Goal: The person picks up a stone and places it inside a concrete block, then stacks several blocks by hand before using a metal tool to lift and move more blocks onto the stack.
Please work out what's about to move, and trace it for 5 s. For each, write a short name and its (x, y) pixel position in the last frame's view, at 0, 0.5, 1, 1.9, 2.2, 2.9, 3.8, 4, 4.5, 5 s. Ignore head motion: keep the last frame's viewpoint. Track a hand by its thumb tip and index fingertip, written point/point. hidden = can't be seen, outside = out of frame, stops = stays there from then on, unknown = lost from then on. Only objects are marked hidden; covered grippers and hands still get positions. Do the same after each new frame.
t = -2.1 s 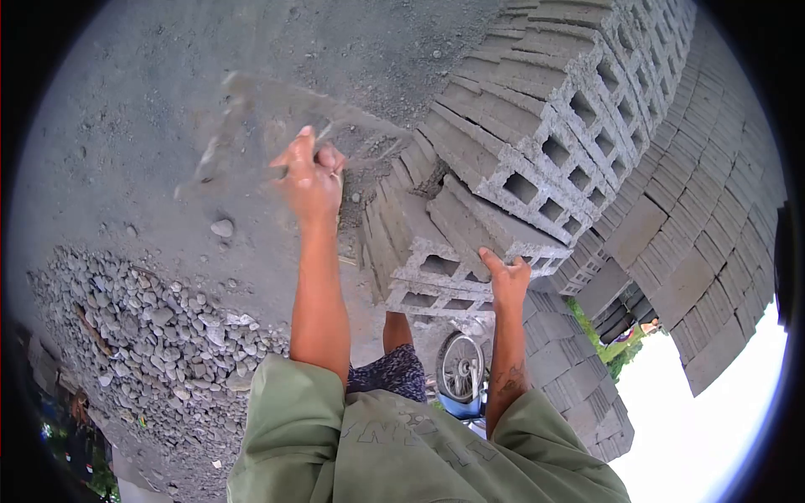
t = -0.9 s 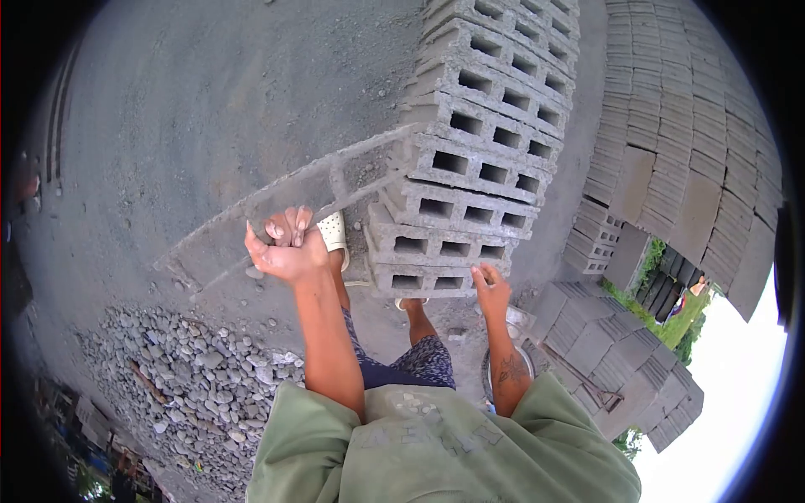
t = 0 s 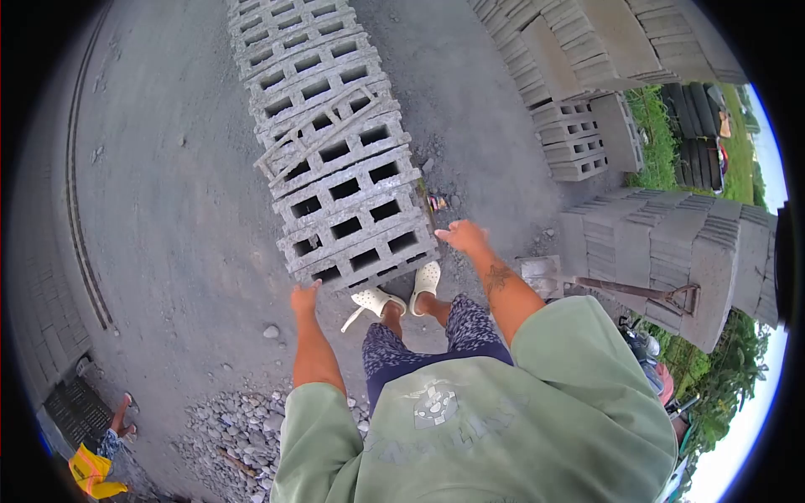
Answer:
gray hollow concrete block: (365, 260) (387, 262) (575, 209) (625, 133) (620, 135) stops
left hand: (319, 282)/(298, 285) (338, 297)/(322, 305) (541, 213)/(524, 213) (630, 109)/(626, 100) (625, 125)/(619, 115) (631, 124)/(626, 113) (683, 133)/(675, 137) (686, 155)/(681, 162) (488, 323)/(477, 322) (295, 261)/(286, 264)
right hand: (437, 232)/(450, 228) (431, 237)/(440, 234) (602, 221)/(602, 223) (631, 163)/(629, 176) (630, 162)/(627, 175) (633, 174)/(628, 181) (721, 151)/(709, 135) (681, 147)/(668, 147) (623, 183)/(621, 188) (421, 193)/(434, 194)

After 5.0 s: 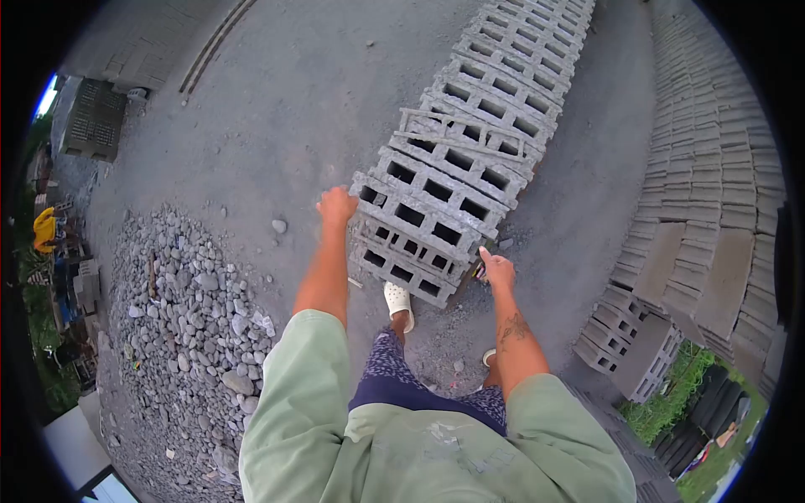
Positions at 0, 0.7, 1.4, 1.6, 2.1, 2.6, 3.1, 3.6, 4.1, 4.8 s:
gray hollow concrete block: (413, 216) (438, 272) (623, 392) (628, 389) (638, 353) stops
gray hollow concrete block: (436, 190) (436, 190) (436, 190) (436, 190) (436, 190) (436, 190) (436, 190) (436, 190) (438, 190) (449, 258)
left hand: (357, 195)/(349, 190) (394, 261)/(377, 245) (650, 369)/(649, 356) (664, 364)/(665, 353) (674, 343)/(679, 335) (652, 352)/(653, 344) (656, 368)/(655, 356) (589, 319)/(567, 324) (392, 188)/(375, 183) (397, 245)/(381, 241)
right hand: (484, 249)/(490, 260) (503, 306)/(510, 311) (626, 440)/(621, 446) (626, 434)/(618, 441) (632, 387)/(620, 395) (627, 385)/(615, 390) (640, 402)/(632, 401) (598, 402)/(592, 403) (519, 233)/(530, 241) (500, 288)/(510, 292)

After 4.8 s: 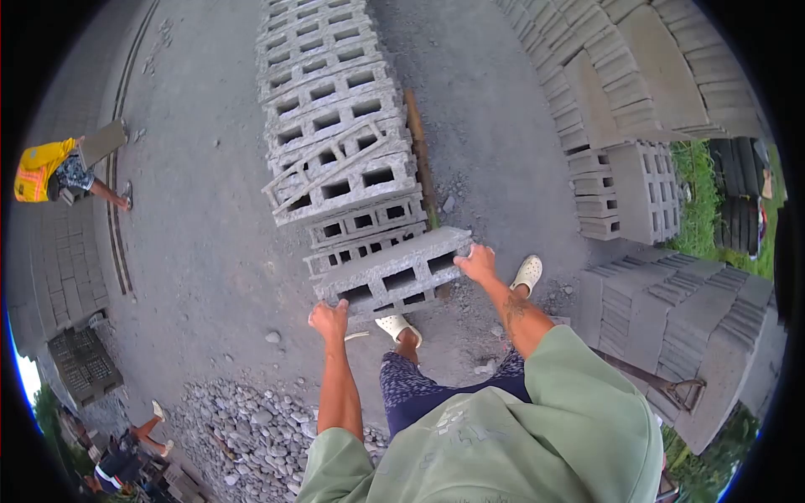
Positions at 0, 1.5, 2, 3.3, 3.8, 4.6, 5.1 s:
ladder-shaped metal frame tool: (324, 165) hidden hidden (325, 173) (321, 182) (486, 336) (480, 430)
gray hollow concrete block: (396, 273) (635, 198) (632, 192) stops
left hand: (343, 303)/(330, 309) (641, 179)/(639, 168) (612, 189)/(610, 180) (347, 184)/(334, 170) (347, 173)/(344, 160) (511, 332)/(501, 330) (505, 441)/(503, 446)
right hand: (457, 262)/(471, 256) (642, 233)/(636, 249) (652, 242)/(645, 252) (524, 211)/(525, 212) (586, 182)/(587, 185) (642, 177)/(639, 178) (608, 184)/(604, 181)

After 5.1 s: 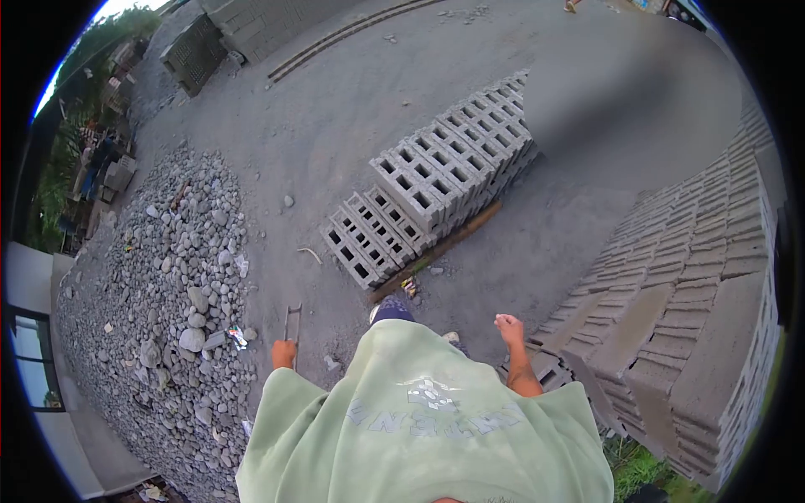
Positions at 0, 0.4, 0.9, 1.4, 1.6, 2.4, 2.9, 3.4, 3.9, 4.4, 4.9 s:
ladder-shaped metal frame tool: (291, 334) (267, 284) (283, 267) (375, 213) (402, 224) (544, 145) (576, 105) (589, 95) (596, 58) (600, 64) (594, 70)
left hand: (292, 340)/(287, 346) (266, 278)/(266, 291) (286, 235)/(284, 251) (380, 214)/(369, 225) (398, 236)/(385, 231) (548, 146)/(537, 152) (579, 106)/(569, 112) (589, 89)/(589, 100) (597, 55)/(598, 64) (603, 64)/(602, 70) (598, 69)/(597, 73)
right hand: (497, 316)/(499, 317) (483, 355)/(484, 360) (419, 351)/(421, 355) (466, 390)/(459, 393) (507, 379)/(500, 381) (619, 274)/(614, 277) (636, 223)/(634, 225) (676, 131)/(675, 134) (664, 115)/(664, 119) (644, 62)/(644, 65) (617, 65)/(615, 66)

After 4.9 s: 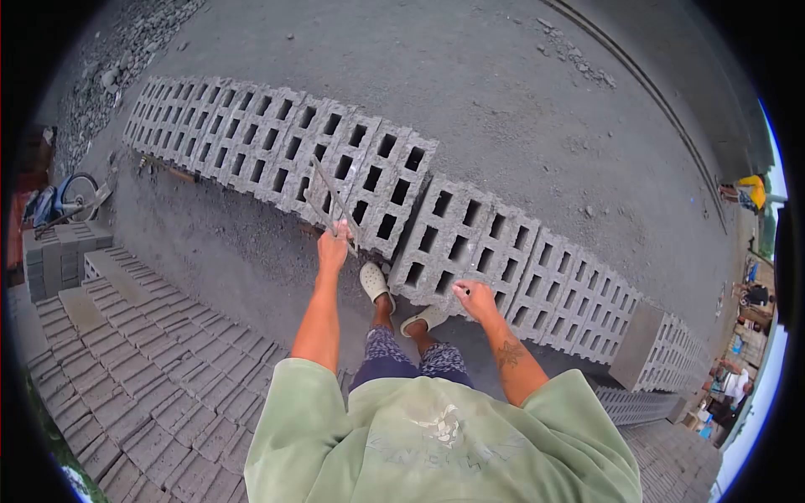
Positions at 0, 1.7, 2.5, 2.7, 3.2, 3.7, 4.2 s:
ladder-shaped metal frame tool: (332, 210) (335, 297) (316, 343) (338, 289) (333, 282) (295, 323) (281, 327)
gray hollow concrete block: (401, 191) (385, 218) (377, 232) (378, 232) (376, 230) (366, 239) (366, 239)
gray hollow concrete block: (374, 179) (374, 179) (374, 179) (374, 179) (374, 179) (364, 195) (372, 195)
left hand: (344, 219)/(343, 223) (334, 296)/(340, 294) (314, 348)/(320, 342) (334, 293)/(338, 289) (330, 289)/(338, 283) (287, 322)/(298, 321) (272, 331)/(281, 327)
right hand: (455, 289)/(459, 285) (380, 249)/(391, 238) (372, 260)/(383, 249) (373, 259)/(382, 249) (375, 258)/(385, 248) (340, 241)/(349, 225) (350, 241)/(360, 223)

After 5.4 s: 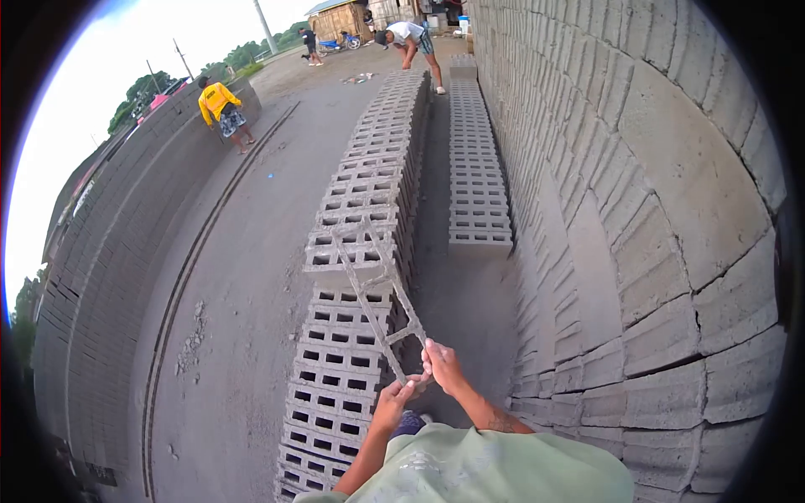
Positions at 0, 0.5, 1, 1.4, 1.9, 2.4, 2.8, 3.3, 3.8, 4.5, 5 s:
ladder-shaped metal frame tool: (381, 302) (419, 220) (420, 82) (421, 67) (403, 76) (398, 107) (397, 102) (376, 77) (364, 139) (411, 475) outside
left hand: (408, 381)/(415, 375) (407, 230)/(415, 237) (411, 96)/(417, 98) (413, 77)/(418, 79) (397, 82)/(401, 85) (398, 118)/(394, 116) (398, 108)/(395, 108) (378, 74)/(375, 74) (369, 141)/(365, 147) (413, 477)/(408, 475) outside
right hand: (428, 342)/(423, 360) (506, 314)/(507, 320) (512, 234)/(512, 240) (518, 168)/(517, 173) (504, 187)/(501, 191) (466, 117)/(468, 121) (483, 145)/(484, 150) (490, 163)/(491, 168) (489, 190)/(491, 192) (356, 357)/(362, 359) (358, 384)/(360, 380)

